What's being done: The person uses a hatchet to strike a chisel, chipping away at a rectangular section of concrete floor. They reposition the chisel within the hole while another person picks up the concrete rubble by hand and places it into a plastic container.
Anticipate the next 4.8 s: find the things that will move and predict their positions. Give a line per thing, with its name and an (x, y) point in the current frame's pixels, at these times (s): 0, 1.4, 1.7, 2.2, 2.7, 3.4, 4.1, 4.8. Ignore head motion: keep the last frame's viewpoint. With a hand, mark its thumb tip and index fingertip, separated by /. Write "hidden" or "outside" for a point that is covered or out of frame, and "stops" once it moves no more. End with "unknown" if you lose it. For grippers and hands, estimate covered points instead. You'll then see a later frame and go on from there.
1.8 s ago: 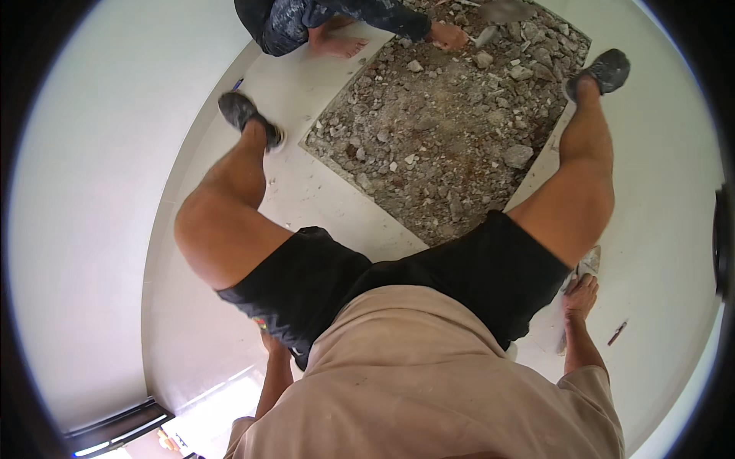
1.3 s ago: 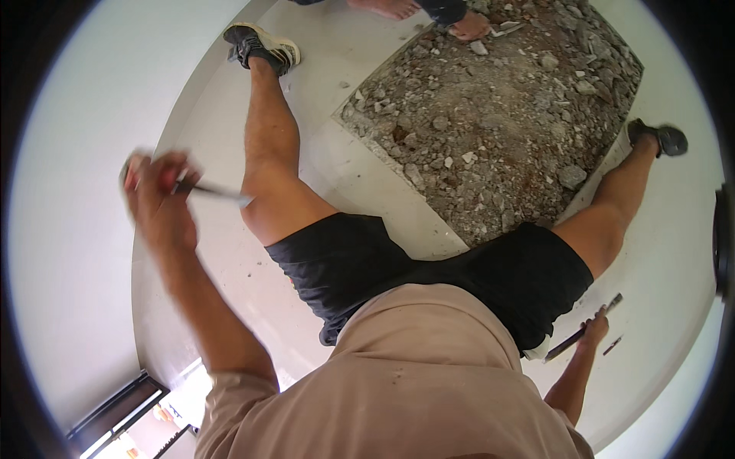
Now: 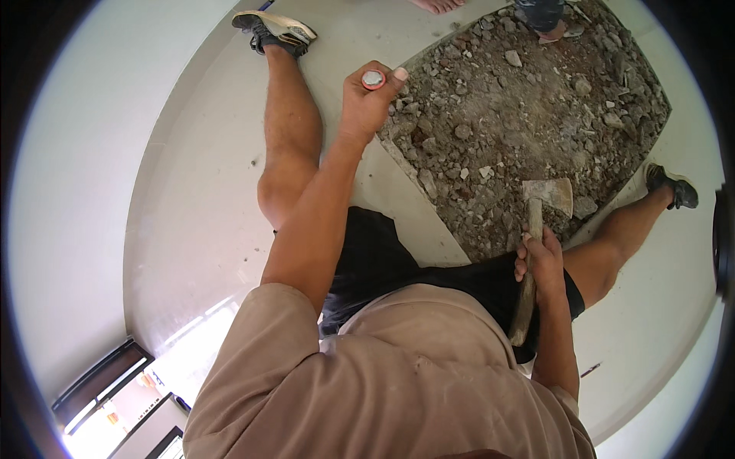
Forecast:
hatchet with wooden handle: (535, 227) (434, 144) (628, 108) (556, 122) (444, 150) (502, 197) (547, 141) (506, 153)
chisel with red-orange handle: (373, 83) (401, 120) (395, 120) (400, 120) (402, 127) (410, 127) (422, 135) (444, 126)
left hand: (401, 72)/(391, 84) (427, 118)/(410, 126) (425, 124)/(408, 132) (429, 125)/(412, 132) (434, 127)/(422, 128) (442, 130)/(425, 139) (448, 143)/(434, 149) (464, 138)/(450, 138)
right hand: (526, 233)/(525, 228) (447, 156)/(456, 146) (486, 133)/(477, 117) (470, 157)/(475, 156) (455, 176)/(473, 178) (497, 224)/(502, 236) (513, 184)/(516, 170) (505, 192)/(513, 193)

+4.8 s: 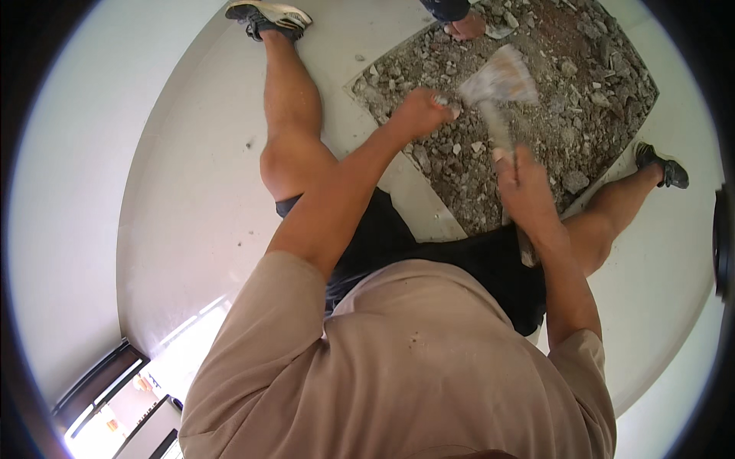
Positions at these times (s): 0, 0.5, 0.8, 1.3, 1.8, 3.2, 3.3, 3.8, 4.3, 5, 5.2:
hatchet with wooden handle: (497, 124) (520, 167) (520, 156) (504, 143) (539, 165) (521, 160) (532, 156) (573, 147) (633, 147) (520, 160) (514, 170)
chisel with red-orange handle: (436, 104) (425, 122) (432, 128) (446, 127) (452, 133) (455, 148) (447, 132) (446, 141) (437, 139) (389, 135) (386, 129)
left hand: (456, 115)/(442, 116) (456, 127)/(439, 134) (458, 136)/(442, 140) (466, 140)/(449, 140) (478, 142)/(463, 147) (478, 163)/(463, 165) (478, 144)/(462, 148) (470, 151)/(455, 151) (461, 150)/(448, 150) (397, 112)/(384, 123) (392, 103)/(379, 116)
right hand: (499, 160)/(507, 163) (518, 192)/(518, 207) (517, 184)/(519, 196) (504, 172)/(513, 178) (530, 189)/(532, 206) (516, 186)/(526, 195) (525, 179)/(534, 192) (563, 174)/(553, 183) (596, 185)/(570, 173) (514, 181)/(519, 198) (508, 187)/(511, 204)

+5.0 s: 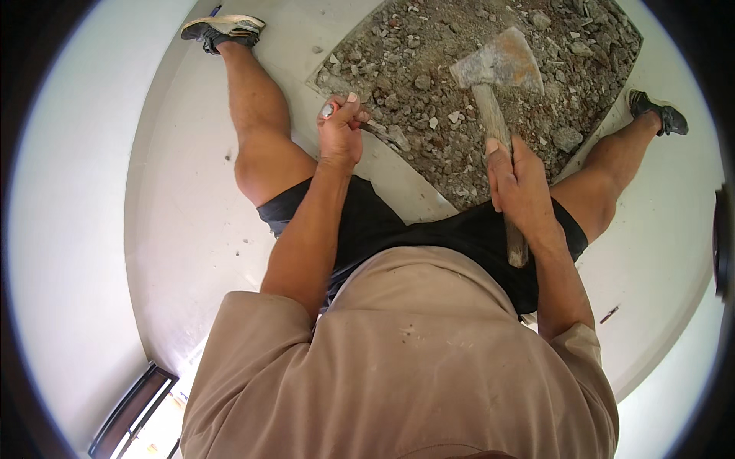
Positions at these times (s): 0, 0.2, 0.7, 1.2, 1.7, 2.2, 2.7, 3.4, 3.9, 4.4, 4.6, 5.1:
hatchet with wooden handle: (493, 120) (489, 133) (464, 93) (464, 93) (464, 93) (469, 93) (470, 100) (476, 106) (470, 113) (445, 111) (439, 108) (437, 107)
chisel with red-orange handle: (354, 119) (349, 114) (325, 101) (322, 123) (313, 127) (324, 98) (364, 89) (397, 98) (341, 72) (332, 70) (344, 70) (338, 69)
left hand: (358, 95)/(346, 108) (350, 86)/(340, 102) (316, 68)/(309, 89) (312, 95)/(307, 113) (301, 99)/(297, 117) (332, 71)/(331, 85) (360, 57)/(355, 73) (421, 99)/(408, 90) (376, 59)/(362, 62) (361, 52)/(351, 63) (378, 53)/(364, 63) (362, 52)/(350, 61)
right hand: (489, 145)/(500, 162) (484, 152)/(492, 170) (421, 127)/(419, 110) (403, 139)/(406, 130) (415, 147)/(425, 134) (467, 130)/(482, 114) (463, 124)/(472, 116) (468, 127)/(474, 122) (461, 134)/(469, 135) (439, 133)/(449, 134) (435, 132)/(445, 132) (432, 130)/(444, 132)

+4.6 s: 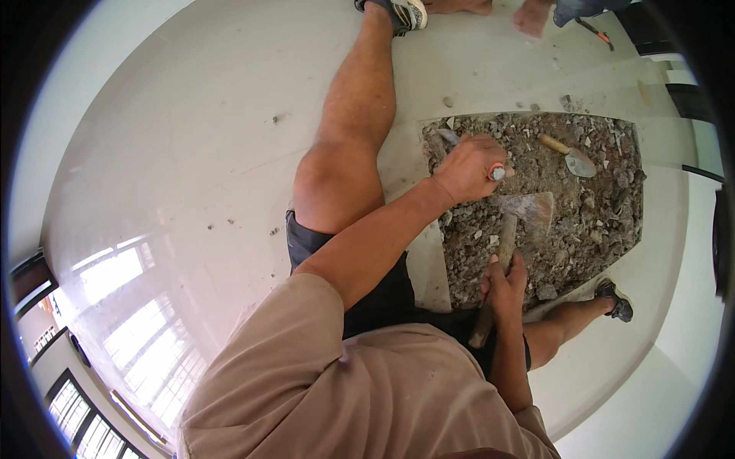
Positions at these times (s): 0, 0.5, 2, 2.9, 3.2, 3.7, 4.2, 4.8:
hatchet with wooden handle: (506, 241) (505, 239) (516, 204) (525, 216) (506, 198) (524, 222) (529, 232) (539, 213)
left hand: (509, 172)/(492, 167) (497, 157)/(482, 153) (489, 164)/(486, 157) (503, 152)/(486, 150) (498, 152)/(486, 149) (505, 170)/(500, 161) (505, 182)/(502, 169) (498, 162)/(491, 154)
right hand: (493, 257)/(496, 259) (492, 254)/(496, 259) (498, 217)/(502, 221) (512, 229)/(505, 238) (504, 218)/(502, 222) (506, 229)/(501, 236) (517, 242)/(508, 254) (538, 229)/(524, 235)

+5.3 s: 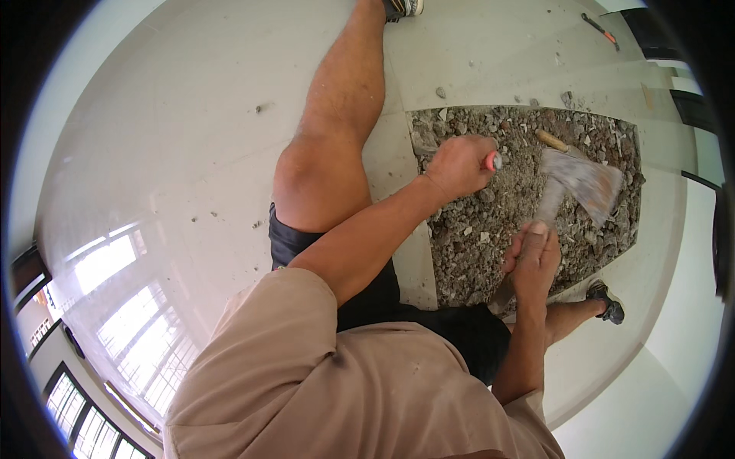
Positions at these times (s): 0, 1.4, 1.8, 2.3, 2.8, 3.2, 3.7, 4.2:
hatchet with wooden handle: (549, 207) (561, 191) (540, 176) (540, 194) (541, 177) (517, 168) (543, 227) (538, 234)
chisel with red-orange handle: (465, 161) (456, 125) (457, 124) (455, 123) (458, 118) (455, 120) (471, 135) (474, 165)
left hand: (492, 167)/(488, 156) (485, 127)/(480, 121) (484, 130)/(479, 124) (486, 130)/(480, 124) (483, 120)/(477, 115) (480, 124)/(474, 119) (507, 154)/(502, 141) (515, 179)/(496, 170)
right hand: (531, 221)/(520, 229) (557, 207)/(536, 209) (530, 191)/(522, 204) (534, 207)/(518, 217) (542, 196)/(526, 206) (510, 190)/(513, 195) (537, 237)/(520, 243) (532, 245)/(516, 252)

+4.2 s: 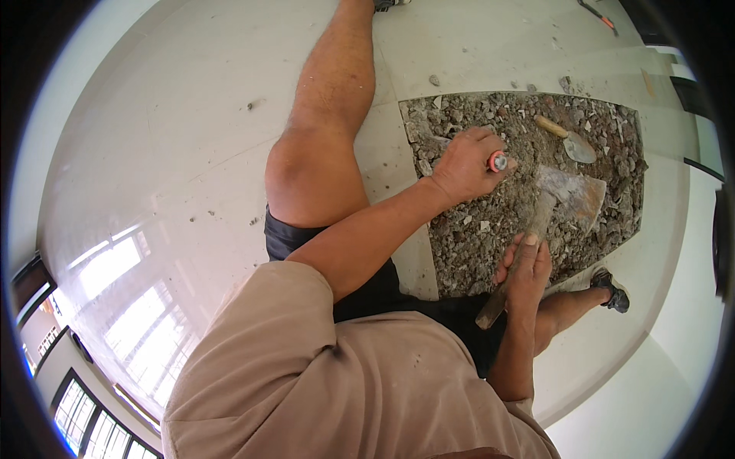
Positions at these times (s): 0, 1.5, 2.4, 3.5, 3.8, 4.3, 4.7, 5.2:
hatchet with wooden handle: (539, 223) (585, 61) (566, 36) (535, 224) (513, 226) (505, 235) (498, 233) (508, 231)
chisel with red-orange handle: (471, 153) (405, 86) (414, 88) (425, 100) (438, 102) (450, 104) (451, 114) (465, 127)
left hand: (513, 166)/(493, 157) (439, 86)/(425, 94) (442, 92)/(428, 98) (452, 84)/(441, 91) (468, 100)/(454, 103) (479, 87)/(464, 89) (474, 118)/(463, 114) (483, 141)/(472, 134)
right hand: (532, 234)/(517, 241) (549, 33)/(534, 89) (526, 19)/(520, 49) (529, 241)/(513, 247) (505, 243)/(494, 252) (498, 248)/(488, 258) (491, 249)/(483, 261) (500, 244)/(490, 256)

